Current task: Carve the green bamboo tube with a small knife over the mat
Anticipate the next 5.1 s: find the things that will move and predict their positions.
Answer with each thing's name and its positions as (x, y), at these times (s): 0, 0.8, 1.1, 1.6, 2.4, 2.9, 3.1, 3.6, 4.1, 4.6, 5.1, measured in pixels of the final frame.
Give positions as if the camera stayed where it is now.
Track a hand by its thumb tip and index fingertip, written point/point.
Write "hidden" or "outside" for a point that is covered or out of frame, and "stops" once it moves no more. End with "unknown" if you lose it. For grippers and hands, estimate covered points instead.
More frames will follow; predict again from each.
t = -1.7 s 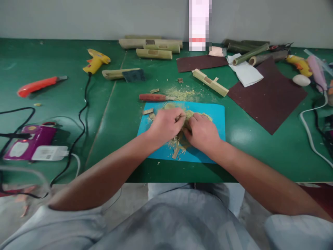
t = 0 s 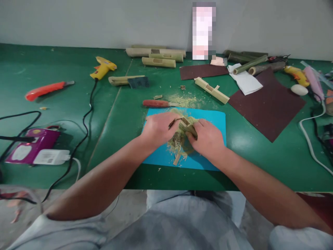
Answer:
left hand: (178, 120)/(180, 121) (176, 119)/(176, 118) (175, 118)/(175, 116) (181, 122)/(183, 121) (183, 126)/(186, 123) (183, 127)/(185, 124) (183, 127)/(184, 125) (184, 128)/(189, 123) (182, 130)/(188, 124) (184, 128)/(189, 122) (185, 127)/(191, 123)
right hand: (189, 132)/(193, 132) (189, 134)/(192, 130) (191, 131)/(193, 129) (191, 130)/(190, 125) (191, 128)/(192, 129) stops

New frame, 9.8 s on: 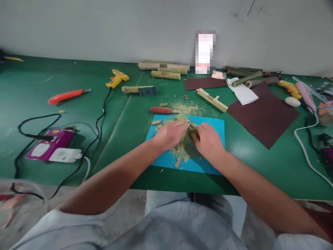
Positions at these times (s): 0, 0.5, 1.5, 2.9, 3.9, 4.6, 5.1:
left hand: (185, 129)/(189, 126) (185, 129)/(189, 126) (188, 128)/(190, 125) (189, 128)/(189, 128) (187, 128)/(187, 130) (183, 125)/(187, 123) (180, 121)/(185, 119)

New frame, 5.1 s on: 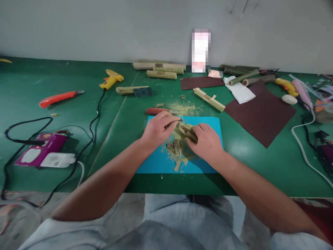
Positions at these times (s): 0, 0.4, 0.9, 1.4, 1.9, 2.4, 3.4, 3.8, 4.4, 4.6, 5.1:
small dark carving knife: (171, 124) (168, 122) (167, 123) (168, 124) (165, 122) (166, 117) (166, 121) (163, 119) (166, 121) stops
left hand: (176, 121)/(181, 119) (173, 120)/(178, 117) (174, 122)/(176, 119) (175, 123)/(179, 122) (173, 119)/(177, 119) (171, 115)/(173, 116) (174, 121)/(174, 119) (170, 118)/(172, 114) (173, 121)/(175, 118) (174, 121)/(176, 118) (175, 122)/(178, 120)
right hand: (188, 137)/(192, 133) (190, 138)/(193, 132) (191, 139)/(192, 140) stops

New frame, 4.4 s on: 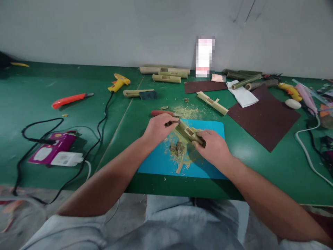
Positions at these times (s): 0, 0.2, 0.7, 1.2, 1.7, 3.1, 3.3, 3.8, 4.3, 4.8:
left hand: (178, 123)/(179, 121) (178, 123)/(180, 121) (179, 124)/(182, 122) (180, 126)/(182, 125) (181, 128)/(184, 127) unknown

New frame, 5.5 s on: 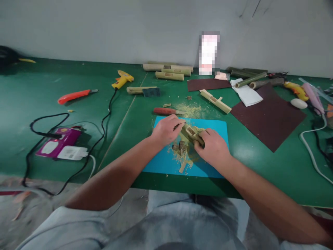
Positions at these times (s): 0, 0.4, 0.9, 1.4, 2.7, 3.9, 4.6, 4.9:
green bamboo tube with a rectangular slot: (192, 133) (191, 133) (191, 132) (191, 134) (191, 133) (191, 133) (197, 122) (195, 123)
small dark carving knife: (177, 126) (175, 126) (177, 129) hidden (165, 113) (158, 111) (170, 120) (174, 120)
blue cutting mat: (188, 146) (188, 146) (188, 146) (188, 146) (188, 145) (196, 136) (192, 135) (192, 135)
left hand: (182, 123)/(185, 122) (182, 123)/(184, 121) (183, 127)/(186, 125) (184, 125)/(187, 124) (170, 111)/(173, 108) (163, 107)/(167, 103) (176, 117)/(180, 114) (181, 117)/(185, 114)
right hand: (197, 141)/(198, 141) (197, 140)/(194, 138) (194, 139)/(195, 139) (195, 139)/(196, 139) (198, 121)/(199, 120) (203, 110)/(202, 112) (201, 131)/(207, 128) (202, 132)/(205, 134)

